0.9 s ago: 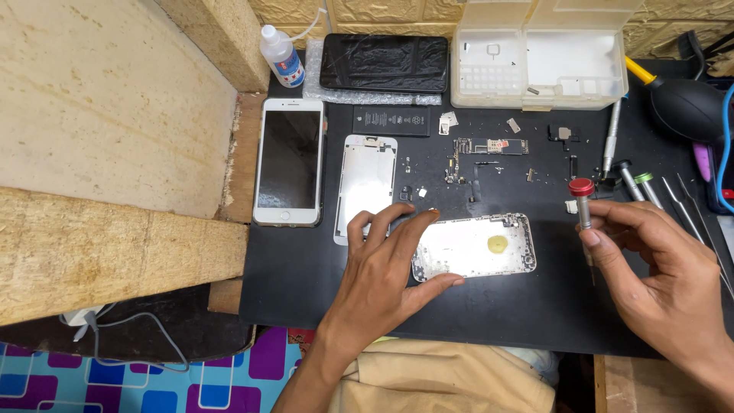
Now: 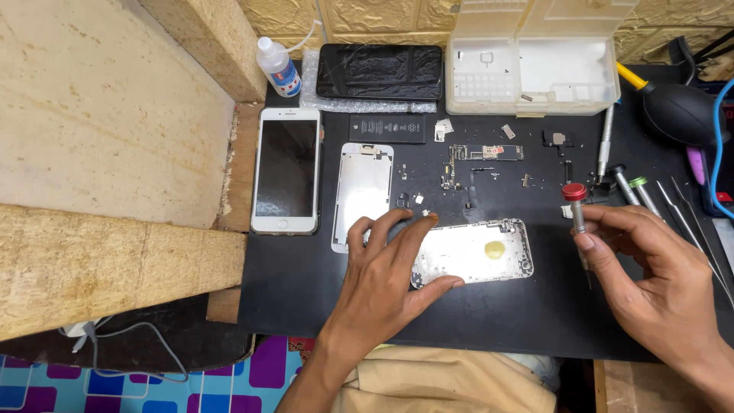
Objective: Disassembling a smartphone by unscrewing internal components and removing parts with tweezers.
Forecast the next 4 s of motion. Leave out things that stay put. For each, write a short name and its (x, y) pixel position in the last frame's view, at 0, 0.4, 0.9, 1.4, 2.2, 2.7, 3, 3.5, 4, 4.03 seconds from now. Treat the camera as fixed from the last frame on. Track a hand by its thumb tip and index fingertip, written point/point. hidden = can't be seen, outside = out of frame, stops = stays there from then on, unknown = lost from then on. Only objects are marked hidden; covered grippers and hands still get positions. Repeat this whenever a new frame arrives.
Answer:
silver phone back housing: (471, 252) (472, 251) (472, 252) (475, 252) (483, 271) (496, 258) (500, 259) stops
red-capped precision screwdriver: (580, 232) (582, 232) (580, 232) (637, 241) (549, 287) (544, 280) (545, 281) (564, 278) (558, 272) (556, 273)
left hand: (462, 282)/(433, 224) (462, 283)/(432, 217) (463, 281)/(430, 211) (461, 285)/(439, 231) (474, 304)/(443, 266) (488, 294)/(457, 249) (478, 292)/(457, 258) (479, 290)/(453, 264) stops
right hand: (585, 241)/(586, 214) (587, 240)/(586, 213) (585, 241)/(585, 213) (636, 246)/(642, 232) (554, 297)/(543, 277) (538, 279)/(539, 269) (531, 277)/(540, 273) (553, 269)/(559, 274) (545, 265)/(556, 275) (544, 267)/(555, 277)

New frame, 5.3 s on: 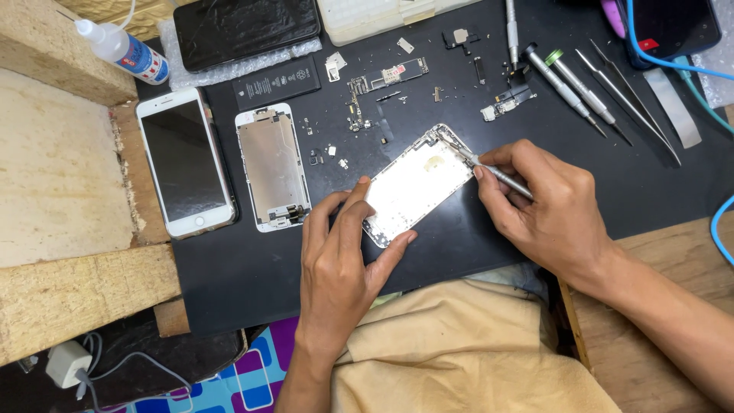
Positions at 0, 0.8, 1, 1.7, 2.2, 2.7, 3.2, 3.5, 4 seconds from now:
left hand: (411, 230)/(372, 217) (408, 232)/(372, 221) (407, 234)/(369, 235) (405, 235)/(366, 238) (405, 235)/(365, 238) (405, 237)/(365, 240) (405, 236)/(365, 237) (404, 237)/(365, 237) (404, 237)/(368, 223)

